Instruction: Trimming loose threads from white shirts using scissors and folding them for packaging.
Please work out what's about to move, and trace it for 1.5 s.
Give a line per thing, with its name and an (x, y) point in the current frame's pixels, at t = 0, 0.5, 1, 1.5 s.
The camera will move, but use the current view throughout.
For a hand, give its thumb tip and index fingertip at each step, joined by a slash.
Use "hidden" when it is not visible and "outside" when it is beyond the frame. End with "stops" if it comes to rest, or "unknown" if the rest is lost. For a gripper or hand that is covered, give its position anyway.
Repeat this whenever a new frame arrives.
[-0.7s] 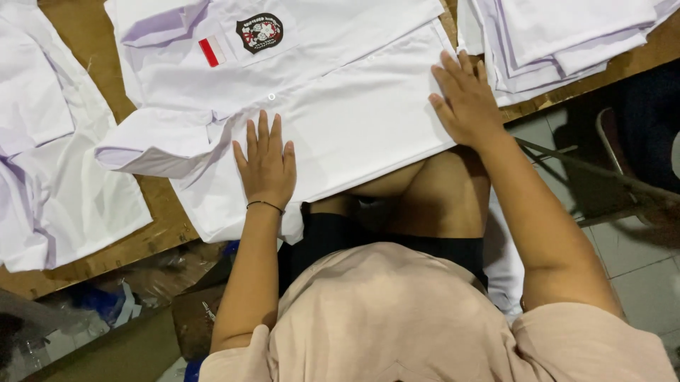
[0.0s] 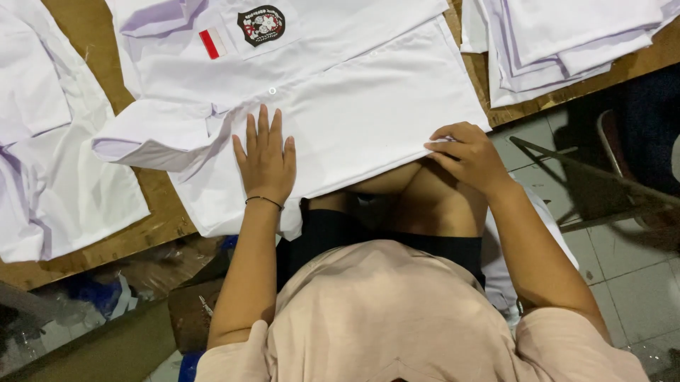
left hand: (289, 139)/(277, 114) (289, 140)/(279, 116) (351, 142)/(354, 119) (341, 46)/(339, 22)
right hand: (428, 153)/(428, 150) (428, 163)/(430, 163) (435, 156)/(438, 159) (394, 91)/(393, 88)

